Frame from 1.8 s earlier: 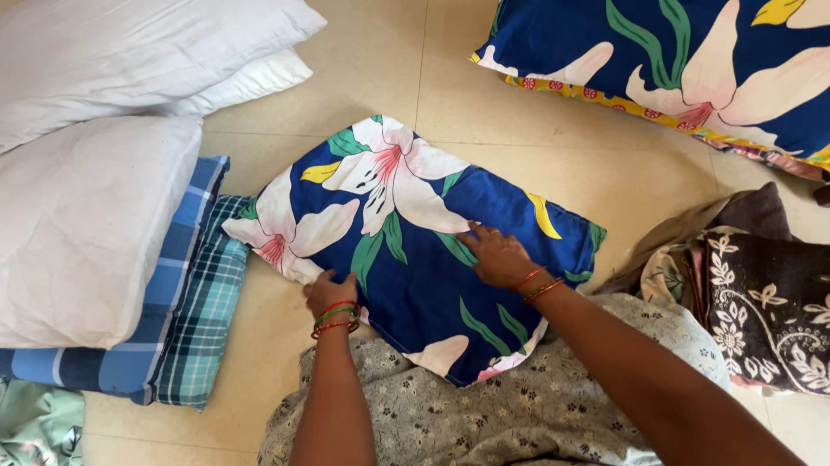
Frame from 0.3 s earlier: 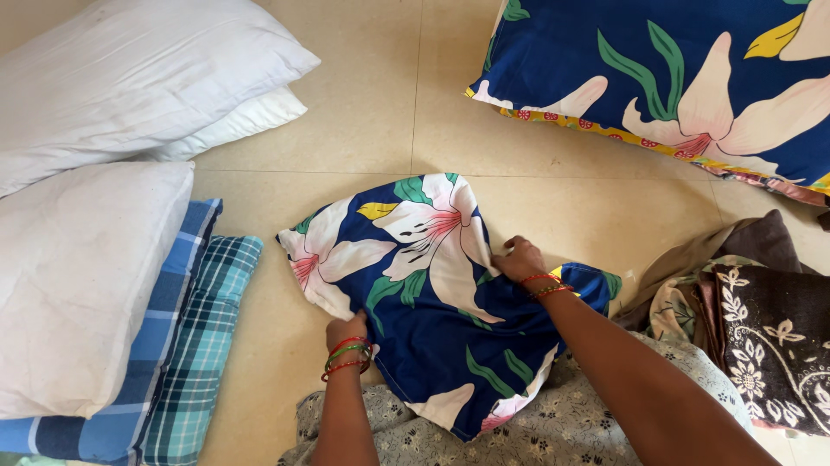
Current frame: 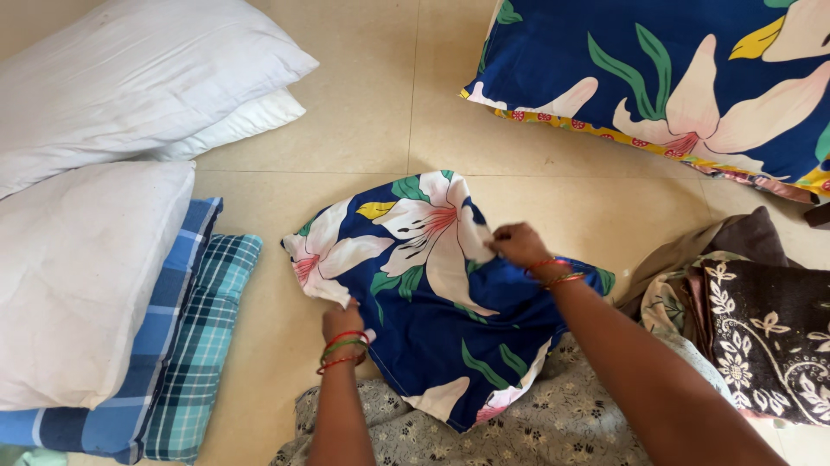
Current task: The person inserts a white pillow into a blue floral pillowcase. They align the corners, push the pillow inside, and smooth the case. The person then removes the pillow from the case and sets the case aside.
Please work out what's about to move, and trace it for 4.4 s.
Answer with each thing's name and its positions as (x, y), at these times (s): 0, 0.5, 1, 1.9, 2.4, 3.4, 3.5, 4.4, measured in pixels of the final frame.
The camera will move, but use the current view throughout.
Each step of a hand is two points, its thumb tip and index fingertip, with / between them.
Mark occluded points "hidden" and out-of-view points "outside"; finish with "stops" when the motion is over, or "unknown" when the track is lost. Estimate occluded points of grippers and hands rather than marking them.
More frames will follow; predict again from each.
blue floral pillowcase: (434, 295) (418, 259) (416, 266) (430, 251) (426, 260) (429, 268) stops
left hand: (354, 296)/(354, 311) (244, 244)/(246, 244) (258, 254)/(248, 235) (337, 336)/(350, 332) (335, 333)/(339, 330) (434, 301)/(438, 296) (436, 299)/(434, 299) (421, 311)/(417, 298)
right hand: (488, 245)/(493, 241) (587, 132)/(586, 134) (584, 146)/(578, 150) (539, 283)/(545, 272) (548, 289)/(549, 278) (465, 326)/(460, 321) (470, 298)/(470, 295) (477, 276)/(472, 268)

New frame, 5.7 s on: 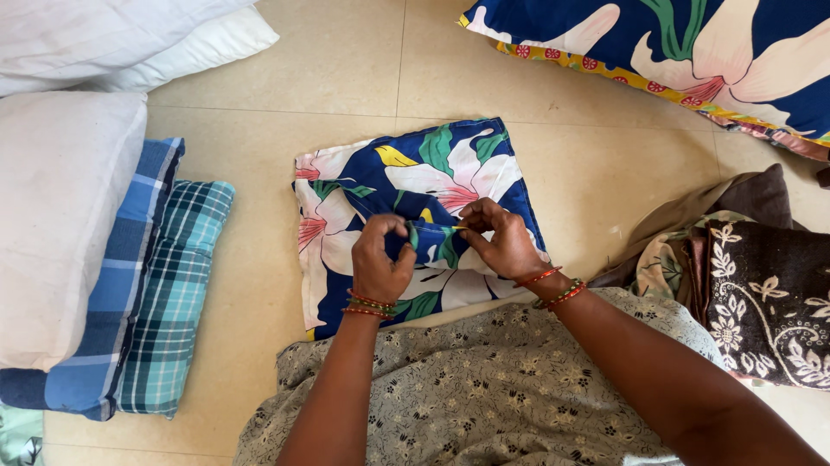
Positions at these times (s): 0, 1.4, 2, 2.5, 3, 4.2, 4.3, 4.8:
blue floral pillowcase: (418, 220) (419, 223) (420, 224) (420, 223) (422, 221) (401, 220) (409, 213) (425, 197)
left hand: (407, 240)/(401, 226) (416, 250)/(407, 245) (387, 274)/(361, 236) (380, 280)/(348, 242) (377, 269)/(349, 235) (427, 275)/(410, 239) (447, 292)/(422, 247) (425, 263)/(424, 255)
right hand: (464, 235)/(465, 215) (507, 229)/(498, 193) (523, 128)/(536, 98) (514, 234)/(518, 202) (528, 207)/(541, 202) (459, 271)/(448, 238) (466, 265)/(457, 229) (510, 259)/(470, 223)

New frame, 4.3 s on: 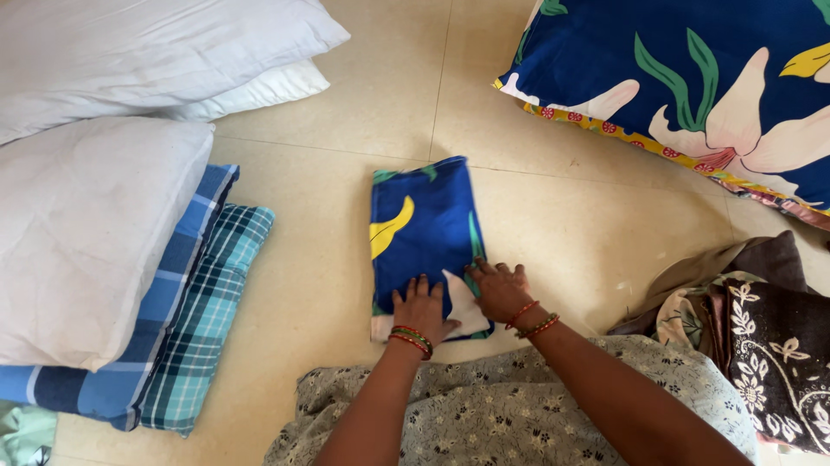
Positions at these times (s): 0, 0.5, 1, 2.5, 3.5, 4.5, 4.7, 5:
blue floral pillowcase: (425, 249) (441, 235) (442, 255) (476, 422) (476, 422) (457, 250) (457, 256) (448, 270)
left hand: (457, 327)/(436, 281) (436, 297)/(435, 290) (442, 294)/(442, 289) outside/(209, 322) (394, 294)/(333, 178) (450, 309)/(437, 272) (445, 315)/(435, 273) (434, 329)/(438, 295)
right hand: (476, 302)/(469, 267) (519, 299)/(482, 262) (498, 289)/(490, 279) (629, 426)/(635, 319) (612, 388)/(617, 313) (478, 307)/(473, 265) (483, 323)/(469, 279) (487, 307)/(467, 284)

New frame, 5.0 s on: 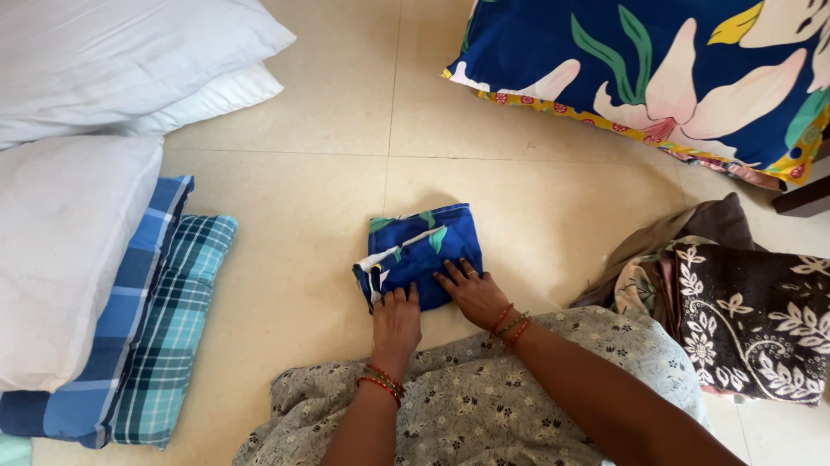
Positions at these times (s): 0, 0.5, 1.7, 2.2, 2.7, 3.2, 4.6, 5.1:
blue floral pillowcase: (420, 256) (498, 212) (770, 292) stops
pillow in a blue floral case: (648, 65) (648, 65) (648, 65) (663, 39) (658, 1) (400, 174) (416, 183) (419, 177)
left hand: (408, 315)/(410, 282) (474, 202)/(479, 188) (630, 218)/(637, 148) (589, 183)/(599, 128) (613, 132)/(599, 51) (512, 319)/(478, 286) (227, 276)/(173, 247) (420, 280)/(428, 235)
right hand: (459, 290)/(439, 269) (571, 217)/(547, 196) (667, 140)/(668, 126) (736, 84)/(697, 98) (640, 40)/(665, 16) (503, 212)/(486, 204) (423, 346)/(413, 340) (492, 252)/(483, 191)

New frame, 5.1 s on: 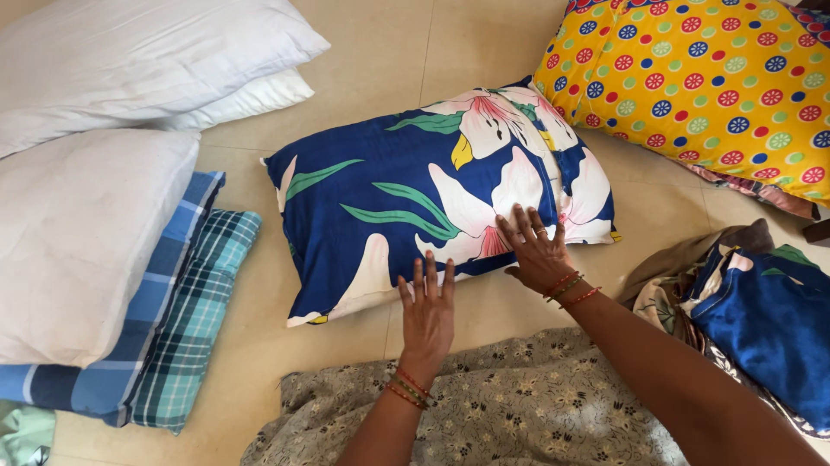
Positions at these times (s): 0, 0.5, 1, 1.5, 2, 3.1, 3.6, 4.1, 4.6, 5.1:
pillow in a blue floral case: (441, 201) (448, 189) (439, 196) (430, 200) (446, 178) (443, 184) (442, 182) stops
left hand: (437, 299)/(446, 256) (430, 274)/(435, 234) (344, 155)/(337, 128) (508, 325)/(464, 259) (396, 295)/(403, 243) (404, 317)/(391, 268) (409, 318)/(390, 264) (419, 310)/(419, 284) (422, 295)/(424, 294) (438, 299)/(421, 280)
right hand: (506, 275)/(500, 216) (533, 215)/(510, 196) (432, 263)/(423, 221) (464, 253)/(468, 204) (480, 261)/(505, 216) (492, 286)/(489, 234) (491, 284)/(487, 235) (496, 281)/(490, 232) (455, 313)/(445, 263) (454, 296)/(449, 292)

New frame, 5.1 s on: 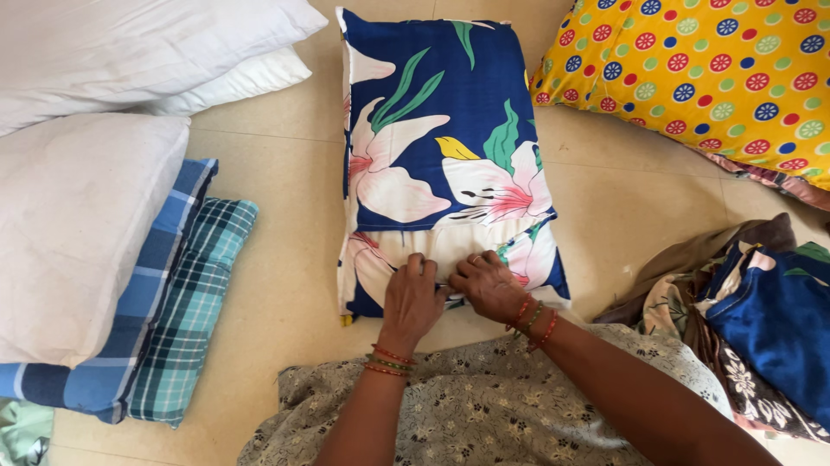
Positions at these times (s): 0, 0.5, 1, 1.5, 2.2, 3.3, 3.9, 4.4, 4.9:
pillow in a blue floral case: (447, 168) (451, 178) (452, 173) (452, 174) (448, 172) (459, 159) (454, 153) (446, 160) (441, 167)
left hand: (447, 291)/(429, 271) (400, 267)/(391, 276) (382, 273)/(355, 268) (370, 280)/(374, 260) (393, 277)/(382, 279) (412, 254)/(349, 204) (412, 258)/(428, 233) (375, 243)/(389, 214) (390, 285)/(395, 225)
right hand: (463, 288)/(457, 283) (479, 291)/(468, 279) (476, 296)/(460, 270) (477, 294)/(463, 269) (458, 314)/(455, 266) (472, 277)/(466, 266) (468, 278)/(460, 269) (471, 287)/(468, 269) (509, 266)/(507, 253)

